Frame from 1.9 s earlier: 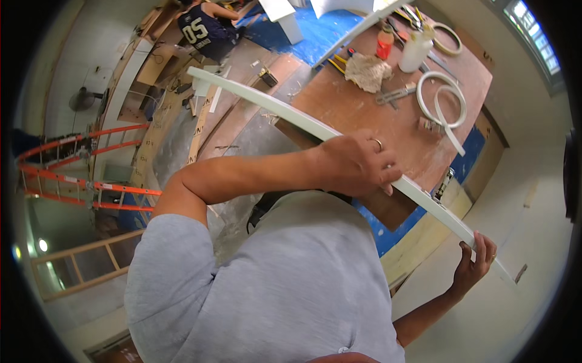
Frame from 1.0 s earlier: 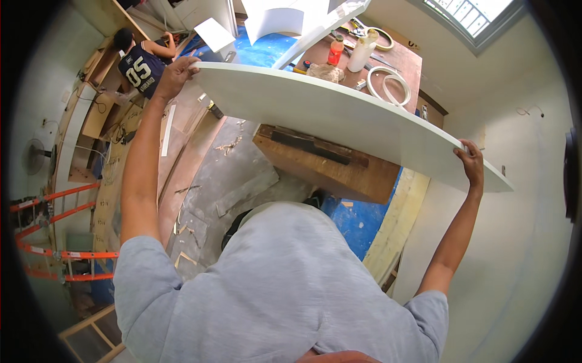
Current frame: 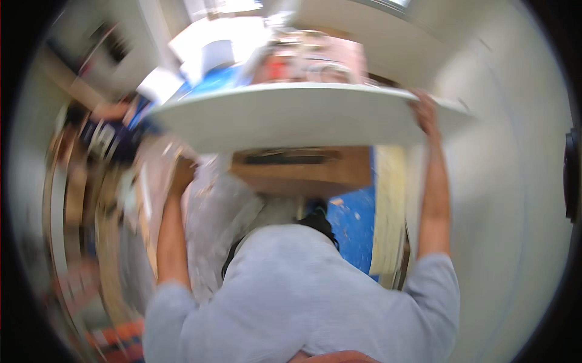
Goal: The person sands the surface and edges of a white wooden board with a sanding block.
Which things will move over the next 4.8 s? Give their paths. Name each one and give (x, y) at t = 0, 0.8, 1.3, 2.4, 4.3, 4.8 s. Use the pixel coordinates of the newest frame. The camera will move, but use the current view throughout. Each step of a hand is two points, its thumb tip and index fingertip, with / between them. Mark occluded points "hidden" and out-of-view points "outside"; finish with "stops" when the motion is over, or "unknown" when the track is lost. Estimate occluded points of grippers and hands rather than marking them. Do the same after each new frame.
white cabinet door panel: (305, 116) (408, 130) (423, 128) (409, 132) (129, 235) (99, 224)
left hand: (200, 171)/(198, 168) (350, 115)/(342, 103) (344, 116)/(335, 104) (339, 114)/(332, 103) (115, 280)/(114, 274) (115, 282)/(112, 277)
right hand: (413, 107)/(414, 98) (444, 119)/(445, 116) (478, 134)/(476, 130) (436, 155)/(434, 153) (88, 45)/(86, 48) (107, 177)/(112, 169)

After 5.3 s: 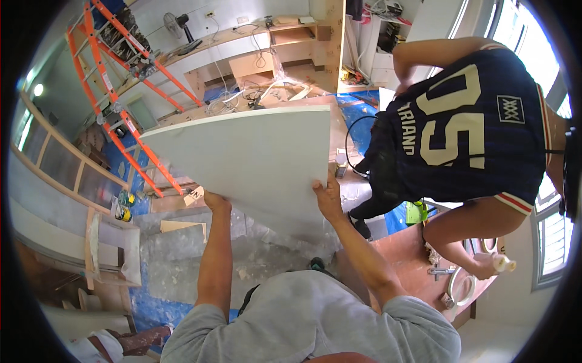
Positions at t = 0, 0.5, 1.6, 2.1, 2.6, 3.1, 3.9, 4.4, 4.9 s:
white cabinet door panel: (264, 172) (273, 192) (284, 185) (280, 180) (271, 175) (266, 174) (237, 190) (195, 198) (196, 198)
left hand: (206, 180)/(212, 173) (218, 194)/(224, 189) (186, 161)/(193, 150) (184, 158)/(191, 148) (187, 153)/(196, 141) (188, 153)/(194, 142) (204, 189)/(204, 173) (192, 186)/(188, 169) (197, 197)/(187, 190)
right hand: (310, 181)/(313, 169) (320, 204)/(322, 193) (363, 128)/(335, 125) (331, 143)/(335, 128) (318, 182)/(328, 167) (320, 205)/(323, 200) (291, 166)/(288, 148) (208, 181)/(204, 170) (204, 194)/(199, 193)

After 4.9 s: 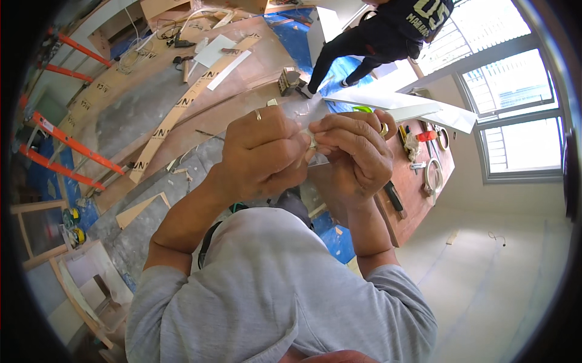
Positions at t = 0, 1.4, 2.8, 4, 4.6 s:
white cabinet door panel: (314, 150) (347, 146) (263, 150) (310, 186) (314, 184)
left hand: (307, 148)/(306, 143) (312, 140)/(321, 137) (280, 172)/(262, 145) (250, 206)/(246, 187) (263, 215)/(259, 192)
right hand: (317, 139)/(319, 140) (376, 109)/(378, 106) (300, 115)/(312, 105) (324, 308)/(321, 268) (317, 304)/(316, 279)

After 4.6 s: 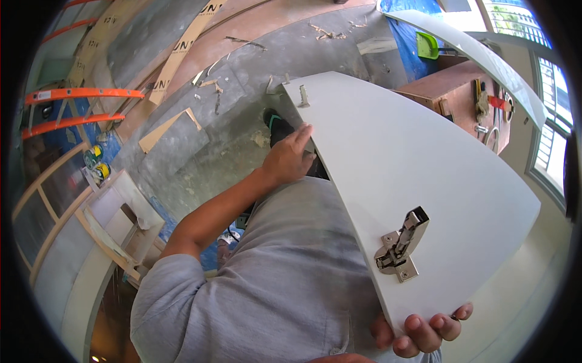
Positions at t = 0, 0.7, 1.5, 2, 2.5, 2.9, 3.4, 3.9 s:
white cabinet door panel: (414, 172) (397, 141) (389, 130) (392, 146) (430, 145) (466, 118) (424, 66) (375, 63)
left hand: (311, 157)/(310, 126) (300, 134)/(304, 113) (288, 109)/(297, 97) (290, 118)/(292, 94) (288, 123)/(291, 93) (376, 119)/(365, 64) (322, 107)/(320, 81) (343, 134)/(316, 93)
right hand: (372, 340)/(389, 344) (392, 360)/(417, 351) (403, 357)/(469, 348) outside/(434, 339) (400, 317)/(426, 260) (530, 129)/(547, 117) (527, 66)/(523, 56) (410, 59)/(408, 45)

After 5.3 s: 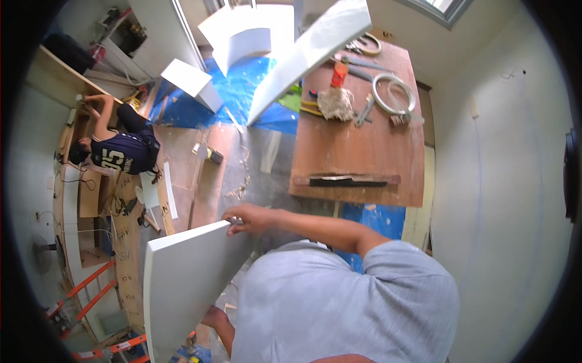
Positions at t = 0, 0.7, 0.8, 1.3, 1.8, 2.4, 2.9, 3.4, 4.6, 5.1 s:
white cabinet door panel: (186, 277) (187, 277) (183, 284) (165, 293) (249, 269) (451, 252) (500, 275) (514, 233) (488, 57) (460, 37)
left hand: (191, 309)/(192, 299) (197, 308)/(198, 298) (194, 309)/(194, 299) (176, 302)/(178, 291) (207, 274)/(215, 259) (380, 240)/(383, 234) (482, 233)/(481, 235) (503, 209)/(495, 210) (468, 44)/(457, 46) (442, 33)/(439, 35)
right hand: (230, 236)/(224, 223) (211, 260)/(208, 243) (207, 269)/(204, 251) (218, 302)/(223, 285) (329, 301)/(341, 291) (464, 298)/(462, 301) (509, 309)/(510, 306) (519, 274)/(518, 273) (506, 77)/(503, 75) (480, 63)/(478, 58)

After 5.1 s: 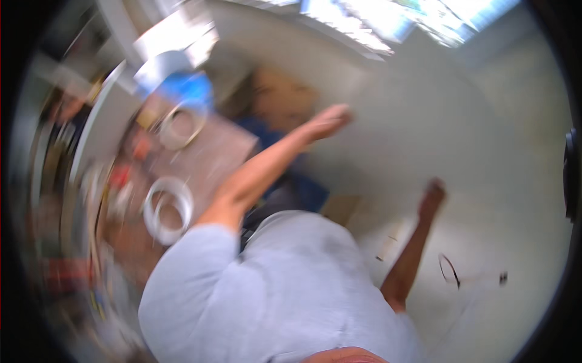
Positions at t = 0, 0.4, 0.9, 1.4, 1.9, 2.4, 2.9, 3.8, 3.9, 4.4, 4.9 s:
white cabinet door panel: (409, 136) (405, 114) (407, 104) (412, 103) (403, 108) (403, 108) (403, 108) hidden hidden hidden hidden
glossy white cabinet door panel: (102, 123) (102, 123) (102, 123) (102, 123) (102, 123) (102, 123) (102, 123) (111, 133) (112, 133) (112, 131) (105, 131)
left hand: (356, 122)/(353, 123) (355, 95)/(351, 98) (366, 92)/(360, 92) (370, 91)/(363, 93) (323, 118)/(318, 115) (233, 162)/(230, 164) (219, 200)/(223, 207) (218, 171)/(219, 173) (226, 173)/(227, 175) (227, 170)/(228, 173) (235, 171)/(238, 177)
right hand: (433, 195)/(437, 185) (432, 149)/(432, 146) (434, 132)/(433, 130) (428, 146)/(429, 138) (396, 171)/(394, 170) (318, 138)/(319, 141) (271, 118)/(270, 119) (130, 104)/(120, 96) (131, 103)/(121, 97) (134, 102)/(123, 96) (128, 97)/(118, 95)

